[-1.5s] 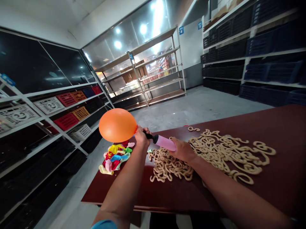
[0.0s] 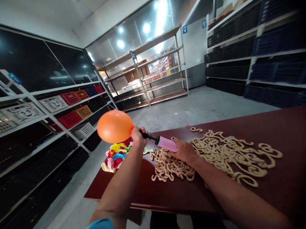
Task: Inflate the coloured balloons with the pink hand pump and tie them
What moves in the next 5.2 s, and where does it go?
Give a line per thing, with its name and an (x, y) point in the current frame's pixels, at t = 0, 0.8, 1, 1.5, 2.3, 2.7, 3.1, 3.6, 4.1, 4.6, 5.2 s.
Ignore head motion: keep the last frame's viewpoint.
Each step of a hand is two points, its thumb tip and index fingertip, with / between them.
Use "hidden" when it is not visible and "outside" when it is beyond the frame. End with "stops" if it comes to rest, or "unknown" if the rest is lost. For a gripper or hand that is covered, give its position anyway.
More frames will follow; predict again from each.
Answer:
orange balloon: (115, 127) (107, 124) (120, 128) (91, 119) (89, 121) (119, 127) (88, 122) (116, 131) (96, 126) (102, 122) (117, 135)
left hand: (136, 125)/(138, 130) (131, 122)/(134, 127) (142, 125)/(144, 131) (119, 118)/(120, 122) (119, 118)/(120, 122) (141, 126)/(143, 131) (119, 120)/(119, 124) (140, 128)/(142, 132) (124, 124)/(125, 127) (130, 124)/(130, 128) (142, 131)/(144, 136)

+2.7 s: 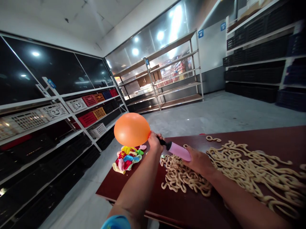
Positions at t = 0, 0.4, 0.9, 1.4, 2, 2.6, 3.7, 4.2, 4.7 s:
orange balloon: (132, 130) (106, 123) (129, 133) (112, 127) (117, 123) (130, 137) hidden (198, 125) (170, 125)
pink hand pump: (175, 149) (174, 148) (175, 150) (176, 150) (174, 149) (177, 151) (223, 167) stops
left hand: (153, 130)/(154, 135) (132, 123)/(132, 127) (152, 132)/(154, 137) (136, 126)/(137, 130) (142, 127)/(142, 131) (154, 136)/(155, 140) unknown

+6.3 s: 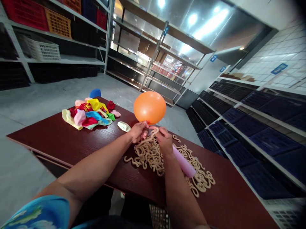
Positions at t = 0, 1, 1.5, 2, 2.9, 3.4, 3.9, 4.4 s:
orange balloon: (150, 107) (173, 124) (157, 105) (169, 105) (157, 116) (155, 116) (158, 114) (157, 116)
short beige string: (154, 130) (137, 119) (148, 128) (147, 129) (149, 131) (153, 133) (150, 132) (150, 132)
left hand: (147, 121)/(147, 126) (148, 126)/(145, 130) (151, 129)/(147, 131) (149, 125)/(146, 128) (151, 131)/(149, 137) (153, 131)/(151, 138) (151, 129)/(151, 136) (152, 129)/(150, 139)
right hand: (155, 130)/(154, 127) (144, 114)/(146, 102) (152, 131)/(149, 127) unknown

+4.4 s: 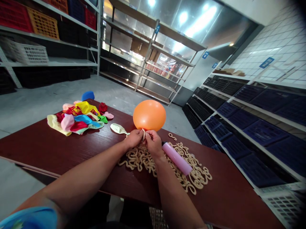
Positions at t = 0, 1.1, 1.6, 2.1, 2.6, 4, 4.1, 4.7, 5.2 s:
orange balloon: (150, 116) (156, 112) hidden hidden hidden hidden hidden hidden hidden
pink hand pump: (175, 157) (175, 157) (175, 157) (175, 157) (175, 157) (175, 157) (176, 153) (155, 148) (150, 147)
pale green balloon: (118, 128) (118, 128) (122, 131) (140, 131) (142, 132) (133, 124) (128, 122) (122, 121) (120, 123)
short beige string: (143, 133) (139, 112) hidden hidden hidden hidden hidden hidden hidden
left hand: (146, 130)/(145, 140) (137, 122)/(138, 123) (123, 130)/(123, 129) (137, 128)/(136, 128) (139, 127)/(138, 127) (139, 122)/(142, 123) (135, 119)/(138, 119) (129, 118)/(131, 116) (131, 117)/(131, 116)
right hand: (147, 133)/(146, 134) (155, 130)/(157, 127) (148, 134)/(146, 131) (140, 137)/(144, 131) (148, 133)/(145, 135) (152, 131)/(149, 130) (160, 133)/(159, 131) (162, 161)/(164, 149) (156, 160)/(158, 147)

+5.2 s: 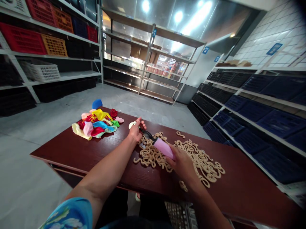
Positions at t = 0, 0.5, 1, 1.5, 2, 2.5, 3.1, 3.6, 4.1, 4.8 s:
pink hand pump: (161, 146) (156, 138) (156, 139) (164, 134) (165, 133) (168, 135) (169, 132) (167, 134) (167, 133) (162, 135)
pale green balloon: (132, 125) (129, 124) (129, 125) (123, 83) (145, 96) (134, 79) (139, 75) (148, 93) (123, 73) (124, 95)
left hand: (140, 120)/(141, 118) (136, 118)/(138, 122) (136, 114)/(136, 124) (135, 85)/(133, 94) (156, 101)/(152, 110) (147, 85)/(143, 95) (154, 84)/(149, 94) (161, 101)/(156, 110) (143, 82)/(139, 94) (143, 99)/(141, 109)
right hand: (168, 156)/(168, 145) (161, 146)/(162, 135) (159, 149)/(162, 137) (162, 145)/(166, 137) (163, 144)/(167, 137) (164, 144)/(167, 138) (165, 143)/(168, 135) (164, 144)/(167, 139) (163, 144)/(166, 136) (162, 145)/(165, 138)

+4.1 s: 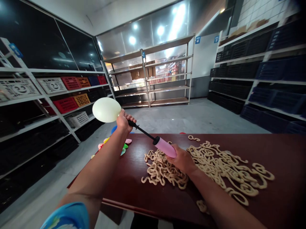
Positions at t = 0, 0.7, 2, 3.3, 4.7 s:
pale green balloon: (107, 109) (115, 123) (115, 125) (112, 122) (116, 128)
left hand: (125, 108)/(126, 118) (132, 120)/(133, 129) (133, 125)/(132, 131) (133, 123)/(132, 132) (138, 127)/(139, 137)
right hand: (169, 156)/(170, 146) (169, 158)/(169, 149) (170, 157)/(170, 148) (170, 155)/(171, 146) (173, 150)/(174, 144)

